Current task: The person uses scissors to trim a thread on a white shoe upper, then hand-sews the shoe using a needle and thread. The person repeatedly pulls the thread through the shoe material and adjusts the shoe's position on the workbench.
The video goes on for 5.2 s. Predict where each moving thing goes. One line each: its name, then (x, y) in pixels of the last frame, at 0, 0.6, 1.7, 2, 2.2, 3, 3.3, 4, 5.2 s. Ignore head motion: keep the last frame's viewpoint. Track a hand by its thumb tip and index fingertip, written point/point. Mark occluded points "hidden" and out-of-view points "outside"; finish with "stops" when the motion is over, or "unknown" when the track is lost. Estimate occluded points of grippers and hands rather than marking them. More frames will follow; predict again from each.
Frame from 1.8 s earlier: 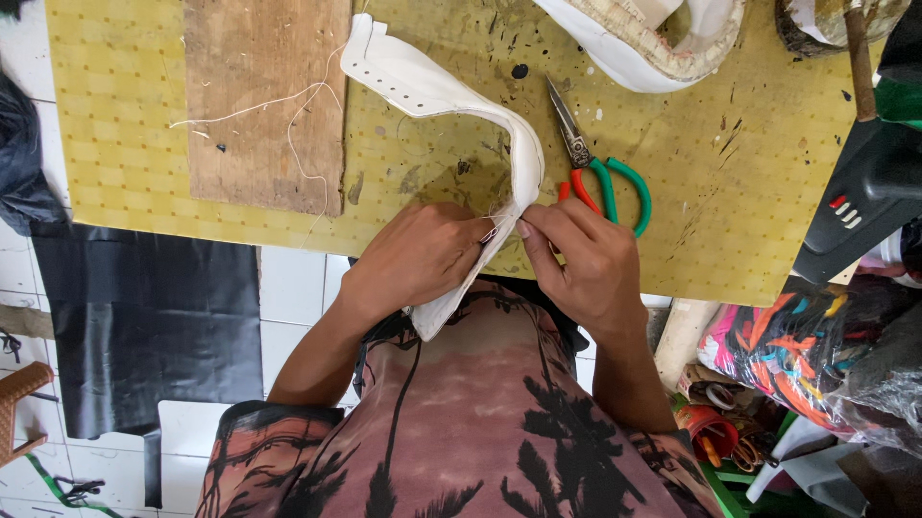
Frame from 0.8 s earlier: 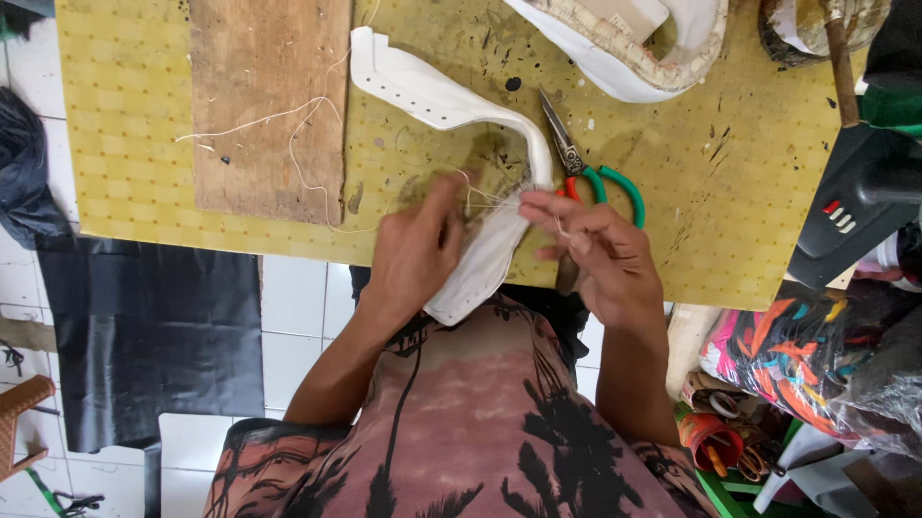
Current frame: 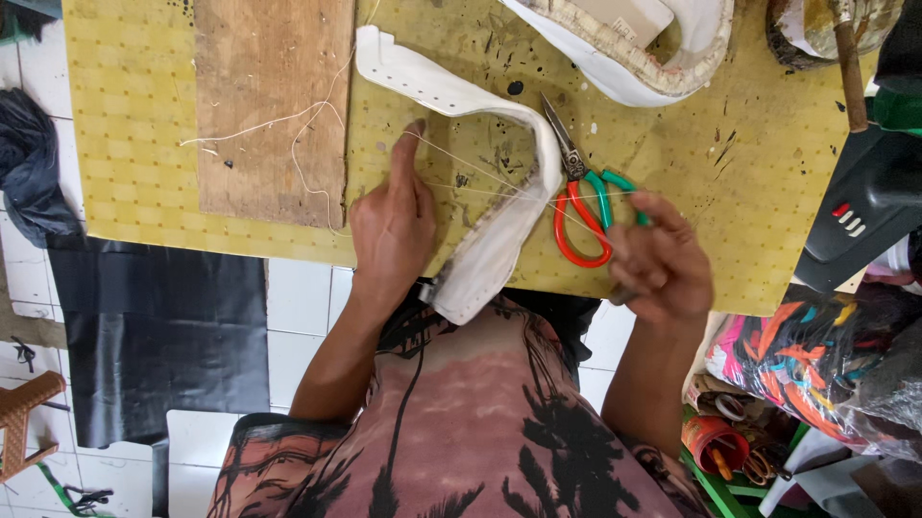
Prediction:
white shoe upper: (545, 155) (545, 155) (539, 146) (536, 144) (519, 154) (463, 185) (467, 175) (479, 177) (481, 175)
white thread with needle: (497, 187) (487, 187) (427, 167) (449, 171) (451, 176) (302, 159) (286, 169) (380, 178) (387, 180)
left hand: (412, 188)/(422, 134) (355, 188)/(381, 186) (522, 283)/(490, 204) (486, 265)/(519, 197) (475, 267)/(503, 207) (466, 316)/(464, 254) (479, 283)/(460, 257) (488, 275)/(473, 246) (489, 264)/(476, 242)
right hand: (658, 246)/(649, 194) (793, 227)/(808, 157) (578, 225)/(588, 196) (562, 263)/(560, 260) (640, 308)/(639, 307) (508, 290)/(527, 216) (533, 296)/(522, 249) (523, 279)/(498, 255) (528, 276)/(499, 252)

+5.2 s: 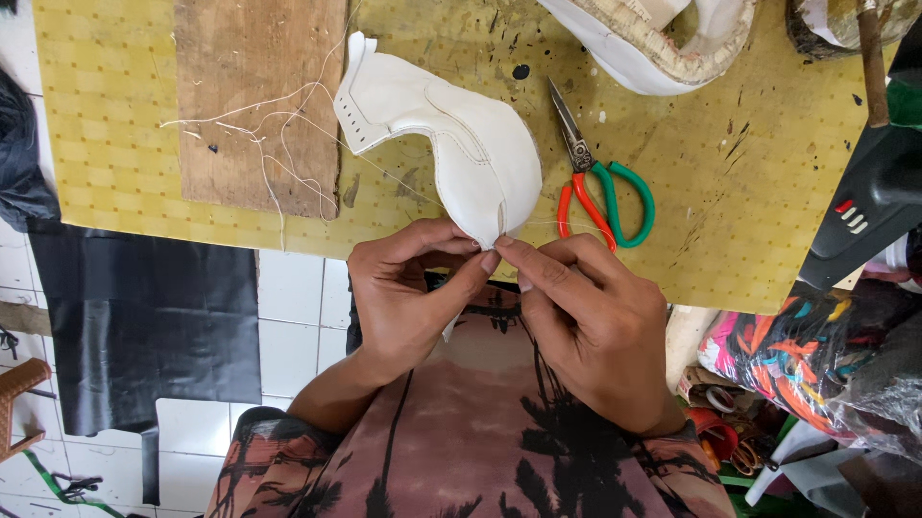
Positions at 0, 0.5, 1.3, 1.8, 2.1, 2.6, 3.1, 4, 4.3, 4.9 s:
white shoe upper: (484, 165) (492, 161) (507, 161) (521, 160) (519, 166) (525, 160) (498, 181) (484, 183) (480, 183) (473, 192)
white thread with needle: (386, 173) (392, 172) (420, 183) (464, 243) (378, 209) (399, 212) (394, 205) (519, 320) (538, 253) (366, 214)
left hand: (493, 261)/(480, 238) (498, 250)/(491, 230) (507, 245)/(509, 236) (460, 242)/(464, 250) (499, 230)/(503, 238) (509, 239)/(517, 235) (510, 248)/(516, 251) (479, 243)/(477, 262) (476, 248)/(461, 284) (471, 259)/(452, 297)
right hand: (534, 276)/(505, 250) (534, 273)/(510, 245) (531, 247)/(519, 246) (545, 245)/(540, 242) (543, 249)/(541, 249) (543, 239)/(539, 245) (527, 269)/(517, 272) (525, 370)/(526, 304) (518, 311)/(515, 290) (509, 329)/(497, 282)

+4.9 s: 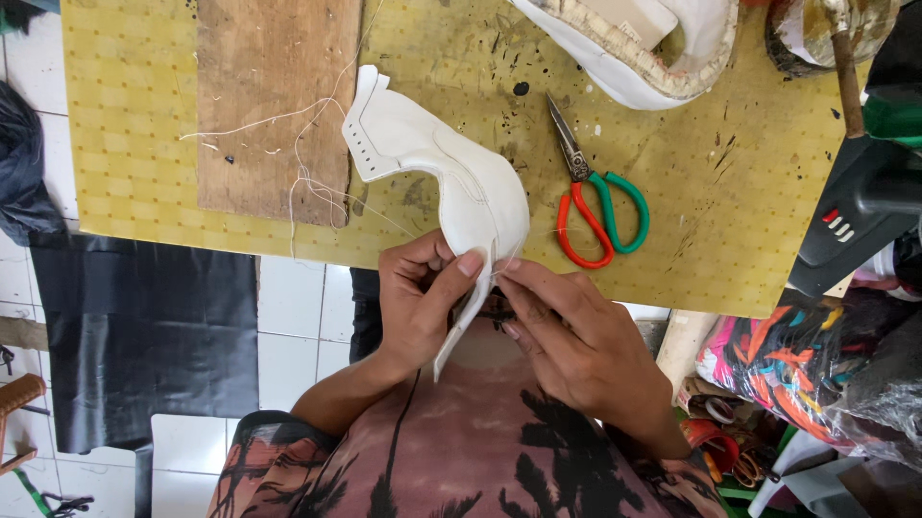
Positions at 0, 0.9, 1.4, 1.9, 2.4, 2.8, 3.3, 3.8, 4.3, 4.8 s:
white shoe upper: (478, 199) (463, 226) (475, 224) (461, 238) stops
white thread with needle: (382, 216) (370, 228) (365, 231) (370, 235) (352, 248) (404, 300) (357, 247) (362, 246) (360, 246) (353, 246)
left hand: (477, 261)/(459, 298) (447, 301)/(455, 319) (441, 298)/(449, 289) (464, 327)/(468, 300) (464, 326)/(463, 321) (361, 283)/(363, 322) (465, 321)/(466, 310) (470, 322)/(471, 305) (467, 321)/(466, 317) (473, 336)/(470, 321)
right hand: (513, 329)/(502, 284) (489, 305)/(491, 263) (495, 302)/(490, 274) (507, 298)/(501, 308) (520, 298)/(515, 306) (518, 295)/(511, 303) (522, 301)/(515, 304) stops

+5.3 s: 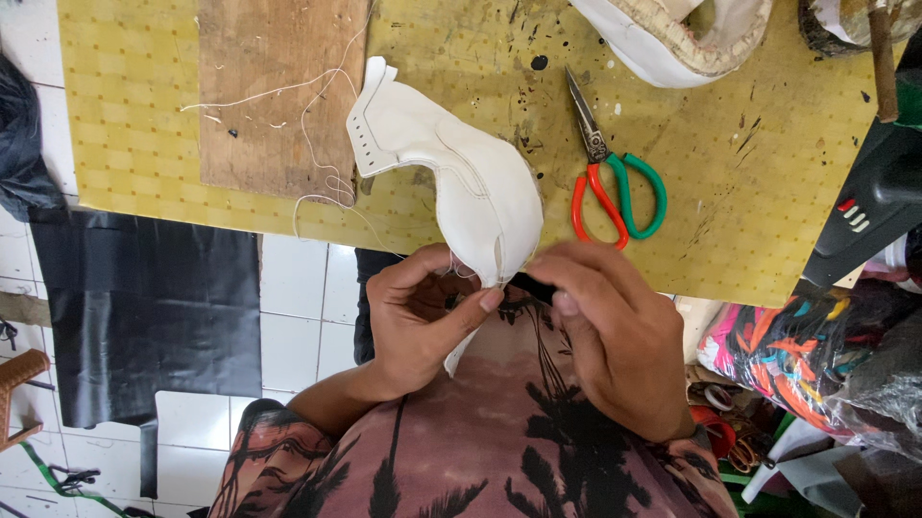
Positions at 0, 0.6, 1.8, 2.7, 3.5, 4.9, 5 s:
white shoe upper: (487, 201) (476, 196) (484, 190) (494, 185) (517, 178) (542, 167) (543, 165)
white thread with needle: (363, 223) (358, 214) (362, 215) (383, 203) (383, 216) stops
left hand: (497, 299)/(484, 271) (474, 282)/(476, 262) (491, 286)/(482, 262) (501, 279)/(492, 261) (520, 259)/(522, 247) (532, 223)/(533, 222) (531, 225)/(532, 222)
right hand: (564, 296)/(532, 271) (520, 302)/(496, 278) (532, 288)/(508, 269) (539, 289)/(515, 267) (542, 264)/(530, 254) (559, 233)/(553, 233) (557, 236)/(551, 236)

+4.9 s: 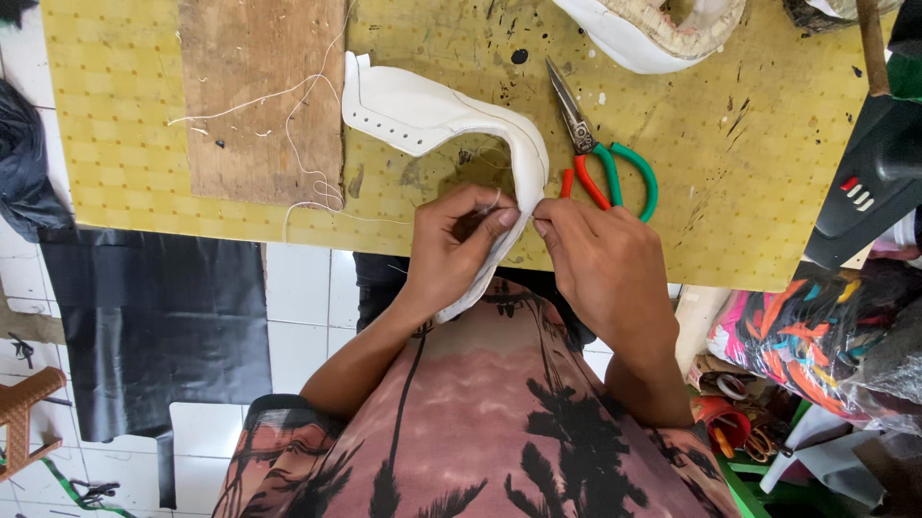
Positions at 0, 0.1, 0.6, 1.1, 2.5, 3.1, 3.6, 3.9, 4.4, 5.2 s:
white shoe upper: (524, 161) (525, 159) (525, 159) (515, 172) (484, 212) (478, 223) (481, 223) (476, 222) (475, 224) (471, 229)
white thread with needle: (367, 219) (368, 216) (366, 217) (496, 229) (559, 242) (335, 231) (330, 232) (327, 232) (325, 230) (331, 222)
left hand: (517, 217)/(518, 217) (517, 220)/(518, 217) (516, 213)/(516, 209) (517, 262)/(467, 264) (491, 307)/(435, 303) (466, 321)/(404, 282) (470, 295)/(469, 281) (472, 296)/(471, 280) (461, 292)/(458, 302) (476, 299)/(474, 290)
right hand: (545, 226)/(539, 227) (544, 229)/(537, 230) (537, 216)/(530, 221) (579, 261)/(576, 272) (590, 278)/(602, 236) (490, 299)/(495, 267) (500, 283)/(504, 283) (492, 289)/(498, 289) (518, 275)/(516, 284) (516, 279)/(520, 289)

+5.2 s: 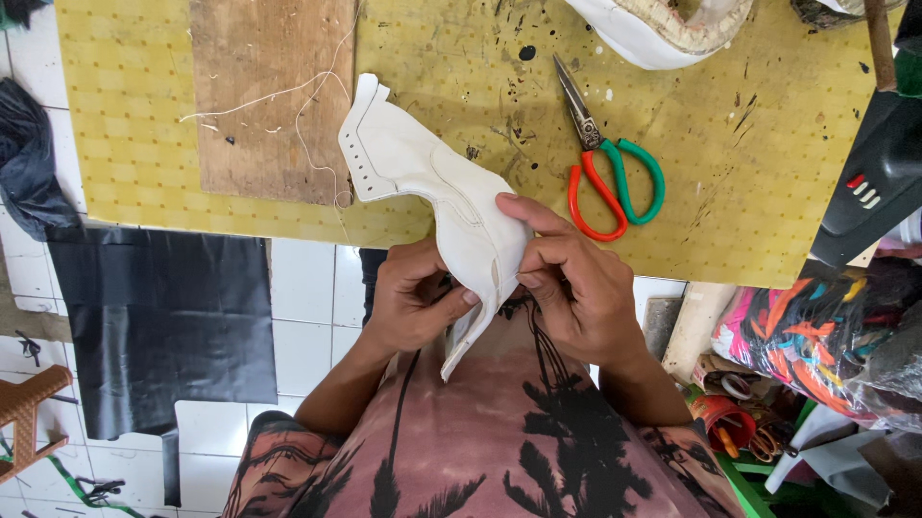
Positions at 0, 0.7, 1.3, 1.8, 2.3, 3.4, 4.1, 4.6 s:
white shoe upper: (478, 223) (480, 223) (489, 223) (442, 274) (452, 243) (441, 215) (451, 216) (460, 230)
white thread with needle: (340, 216) (346, 219) (350, 224) (520, 308) (465, 400) (349, 241) (340, 233) (350, 232)
left hand: (483, 293)/(481, 285) (484, 296)/(473, 296) (493, 264)/(484, 259) (504, 294)/(519, 208) (479, 331)/(476, 285) (448, 282)/(442, 266) (465, 288)/(458, 272) (476, 299)/(466, 287)
right hand: (524, 272)/(528, 283) (518, 273)/(524, 286) (541, 248)/(539, 261) (538, 270)/(540, 276) (506, 378)/(497, 374) (630, 302)/(632, 304) (563, 346)/(540, 306) (503, 315)/(488, 297)

